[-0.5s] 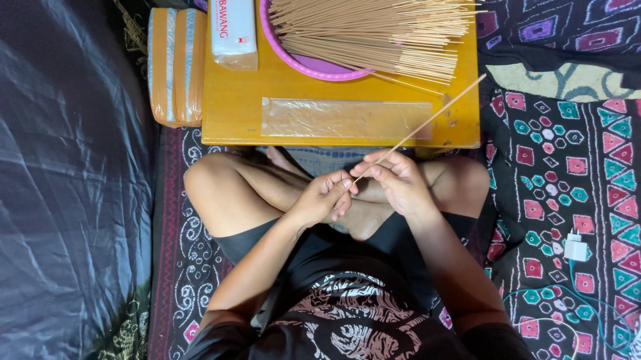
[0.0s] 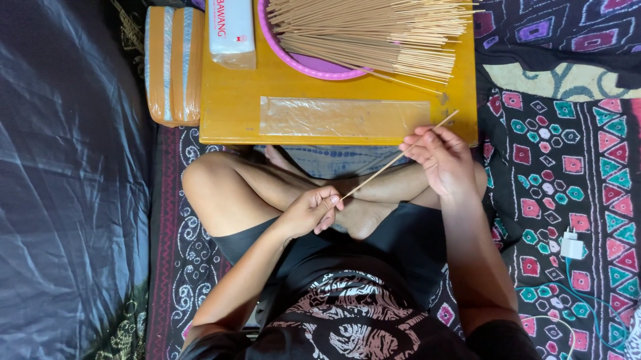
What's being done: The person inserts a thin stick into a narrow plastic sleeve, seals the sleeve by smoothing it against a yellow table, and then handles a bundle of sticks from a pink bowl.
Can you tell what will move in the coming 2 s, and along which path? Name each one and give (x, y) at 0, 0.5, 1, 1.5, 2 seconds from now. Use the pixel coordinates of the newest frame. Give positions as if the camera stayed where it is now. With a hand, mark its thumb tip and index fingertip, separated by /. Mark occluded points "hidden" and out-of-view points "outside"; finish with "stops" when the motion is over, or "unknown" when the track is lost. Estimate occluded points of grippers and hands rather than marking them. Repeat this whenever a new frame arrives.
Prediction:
thin wooden incense stick: (397, 157) (399, 159) (405, 143) (408, 145) (421, 144)
left hand: (335, 196)/(340, 209) (333, 195)/(339, 207) (347, 185)/(357, 193) (349, 195)/(361, 203) (350, 189)/(355, 195)
right hand: (428, 134)/(418, 130) (494, 106)/(482, 87) (370, 174)/(361, 164) (407, 149)/(404, 132) (363, 177)/(358, 163)

